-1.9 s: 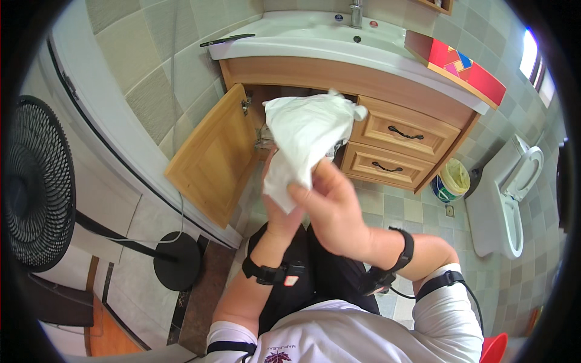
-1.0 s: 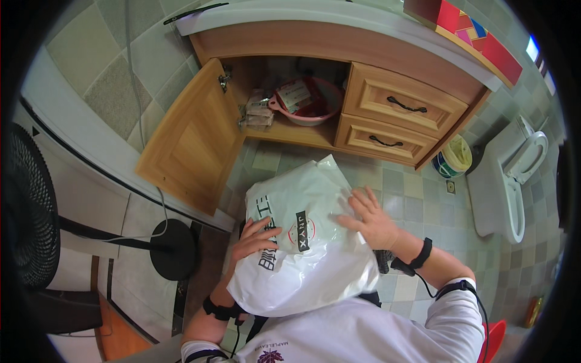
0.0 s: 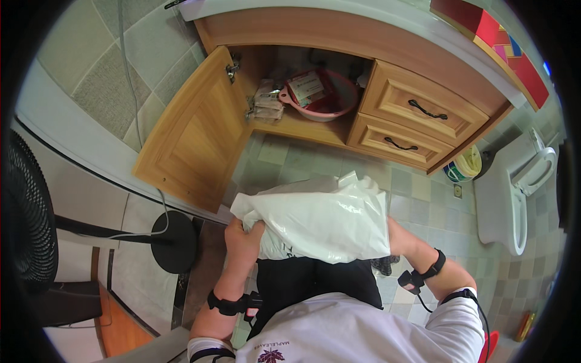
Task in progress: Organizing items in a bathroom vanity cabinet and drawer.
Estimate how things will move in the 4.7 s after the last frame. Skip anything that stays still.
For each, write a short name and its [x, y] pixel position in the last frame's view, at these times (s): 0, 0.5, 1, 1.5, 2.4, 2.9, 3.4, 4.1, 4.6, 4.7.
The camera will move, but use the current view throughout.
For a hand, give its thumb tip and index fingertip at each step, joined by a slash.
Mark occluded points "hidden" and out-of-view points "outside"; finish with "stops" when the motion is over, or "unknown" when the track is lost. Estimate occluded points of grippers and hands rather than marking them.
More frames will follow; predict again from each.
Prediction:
white plastic bag: [318, 221] [298, 200] [304, 204] [306, 205] [312, 216] [297, 180] [315, 171] [324, 210] [321, 217] [317, 219]
left hand: [261, 221]/[257, 212] [256, 223]/[250, 205] [267, 193]/[247, 176] [266, 184]/[266, 186] [280, 218]/[275, 189] [286, 213]/[264, 176] [286, 200]/[269, 185] [302, 216]/[294, 193] [313, 242]/[307, 234] [312, 240]/[304, 240]
right hand: [361, 252]/[353, 214] [340, 194]/[339, 194] [342, 201]/[347, 199] [346, 192]/[343, 192] [326, 216]/[321, 189] [363, 172]/[354, 138] [338, 205]/[337, 141] [337, 218]/[328, 192] [340, 237]/[335, 225] [332, 231]/[333, 220]

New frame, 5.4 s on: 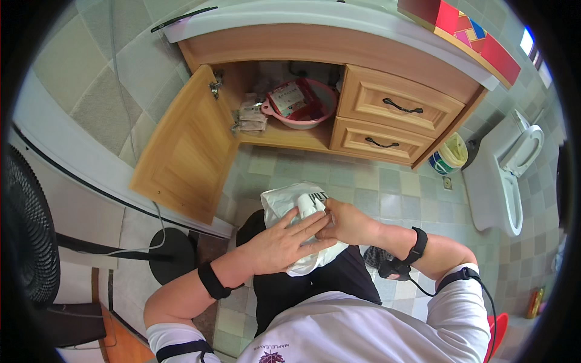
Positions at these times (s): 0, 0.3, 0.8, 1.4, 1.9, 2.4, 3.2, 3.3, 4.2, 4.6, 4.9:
white plastic bag: [301, 221] [300, 220] [301, 211] [292, 195] [310, 197] [272, 121] [307, 106] [307, 109] [307, 99] [308, 87] [303, 84]
left hand: [301, 252]/[334, 240] [296, 248]/[329, 229] [302, 247]/[306, 193] [295, 247]/[291, 163] [311, 232]/[310, 182] [250, 134]/[251, 126] [294, 99]/[286, 86] [294, 105]/[285, 91] [311, 135]/[327, 111] [305, 130]/[304, 110] [296, 135]/[296, 128]
right hand: [320, 232]/[325, 216] [335, 232]/[333, 209] [325, 238]/[305, 223] [327, 205]/[310, 188] [343, 208]/[318, 189] [373, 157]/[373, 133] [377, 201]/[374, 194] [375, 202]/[372, 195] [368, 201]/[365, 196] [376, 203]/[373, 199] [374, 202]/[371, 197]

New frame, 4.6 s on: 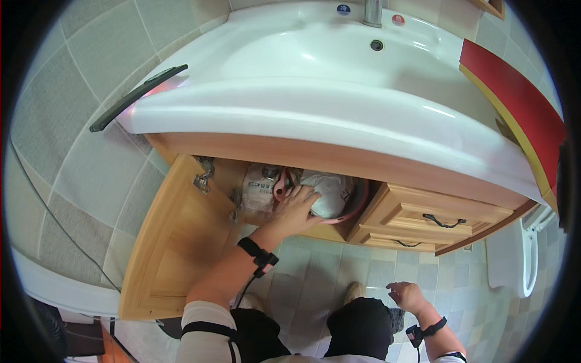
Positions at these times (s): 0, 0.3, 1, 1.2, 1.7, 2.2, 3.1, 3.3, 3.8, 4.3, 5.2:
white plastic bag: [327, 193] [319, 189] [319, 189] [319, 189] [313, 182] [320, 189] [322, 194] [322, 192] [319, 194] stops
pink plastic basin: [325, 197] [324, 195] [312, 193] [315, 192] [314, 188] [318, 192] [313, 198] [320, 199] [316, 199] [315, 198] [317, 206]
left hand: [320, 220]/[321, 194] [308, 221]/[309, 212] [315, 220]/[314, 215] [329, 220]/[327, 215] [334, 220]/[336, 199] [331, 203]/[326, 168] [316, 180]/[290, 165] [320, 175]/[309, 165] [325, 171]/[316, 153] [328, 199]/[316, 175] [315, 158]/[300, 133]
right hand: [390, 295]/[388, 289] [388, 295]/[386, 289] [393, 300]/[391, 293] [393, 302]/[391, 296] [392, 303]/[391, 297] [389, 297]/[387, 291] [318, 239]/[315, 214] [323, 237]/[321, 214] [324, 233]/[320, 213] [323, 234]/[319, 214] [320, 234]/[316, 216]

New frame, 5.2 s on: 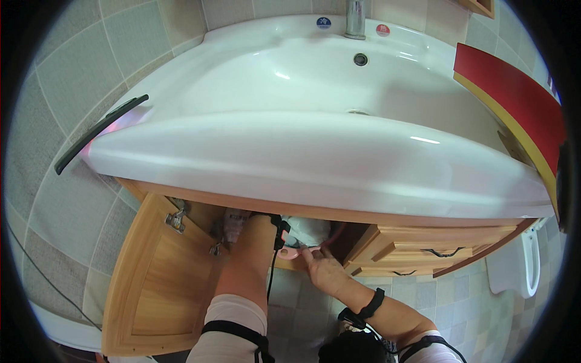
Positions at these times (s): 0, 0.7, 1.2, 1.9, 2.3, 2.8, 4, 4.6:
pink plastic basin: [304, 238] [303, 238] [303, 235] [293, 246] stops
red gift box: [517, 109] [517, 109] [517, 109] [517, 109] [517, 109] [517, 109] [519, 124] [467, 216]
wooden cabinet door: [159, 280] [159, 280] [159, 280] [159, 280] [164, 284] [201, 307] [164, 287] [160, 280]
left hand: [299, 187]/[284, 160] [307, 198]/[296, 168] [309, 244]/[306, 210] [199, 320]/[191, 316] [120, 342]/[104, 327] outside [130, 355]/[106, 348] outside
right hand: [309, 267]/[304, 248] [313, 267]/[306, 244] [315, 286]/[306, 257] [402, 322]/[402, 316] [403, 323]/[403, 316] [404, 327]/[405, 319] unknown

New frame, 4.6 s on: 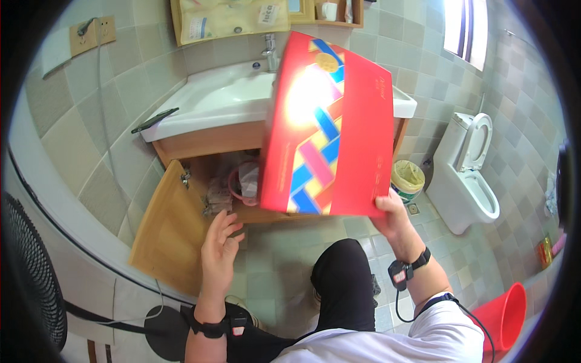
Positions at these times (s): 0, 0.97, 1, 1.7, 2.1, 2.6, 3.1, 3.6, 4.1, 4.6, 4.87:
red gift box: [329, 132] [251, 232] [250, 229] [246, 181] [252, 182] [247, 183] [247, 186] [244, 181] [245, 174] stops
wooden cabinet door: [171, 229] [171, 229] [171, 229] [171, 229] [171, 229] [171, 229] [171, 229] [171, 229] [174, 229] [191, 231] [217, 205]
left hand: [237, 239]/[225, 212] [236, 277]/[236, 270] [234, 274]/[234, 267] [223, 190]/[226, 196] [234, 189]/[236, 194] [226, 189]/[213, 196] [276, 180]/[268, 168] [276, 184]/[270, 173] [153, 248]/[141, 234] [180, 264]/[171, 246] [253, 227]/[248, 207]
right hand: [379, 201]/[362, 184] [294, 247]/[286, 243] [293, 244]/[285, 241] [283, 225]/[282, 219] [295, 239]/[292, 234] [286, 239]/[282, 229] [300, 241]/[293, 231] [326, 224]/[321, 214] [328, 230]/[324, 220] [321, 239]/[317, 229] [326, 238]/[323, 228]

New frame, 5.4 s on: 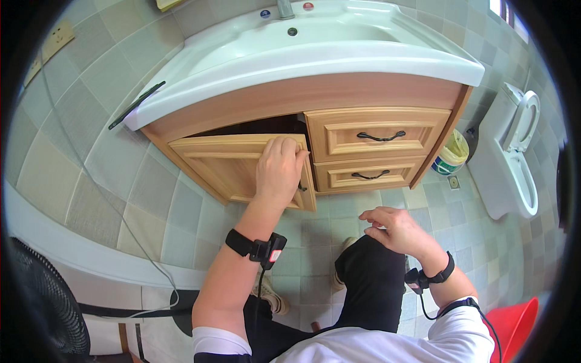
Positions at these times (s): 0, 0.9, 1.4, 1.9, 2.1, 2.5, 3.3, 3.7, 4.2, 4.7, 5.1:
wooden cabinet door: [243, 171] [243, 157] stops
wooden drawer with black handle: [369, 174] [369, 174] [368, 173] [376, 207] [381, 222] [389, 230] [392, 232] [395, 231] [390, 232] [406, 229] [388, 232]
dark gray cloth: hidden [398, 277] [398, 277] [398, 277] [398, 277] [398, 277] [390, 282] [379, 289] [447, 252] [384, 236] [457, 209]
left hand: [304, 155]/[295, 146] [299, 155]/[296, 138] [286, 254]/[284, 242] [289, 284]/[287, 276] [320, 281]/[319, 271] [352, 261]/[358, 235] [354, 274]/[361, 235] [360, 277]/[366, 237] [354, 266]/[363, 228] [358, 255]/[360, 225] [359, 259]/[361, 229]
right hand: [369, 232]/[365, 220] [379, 211]/[378, 200] [367, 191]/[370, 175] [377, 227]/[380, 212] [378, 245]/[384, 227] [377, 265]/[383, 244] [385, 278]/[405, 268] [385, 278]/[388, 273] [449, 269]/[453, 259] [375, 253]/[377, 234] [456, 207]/[460, 194]

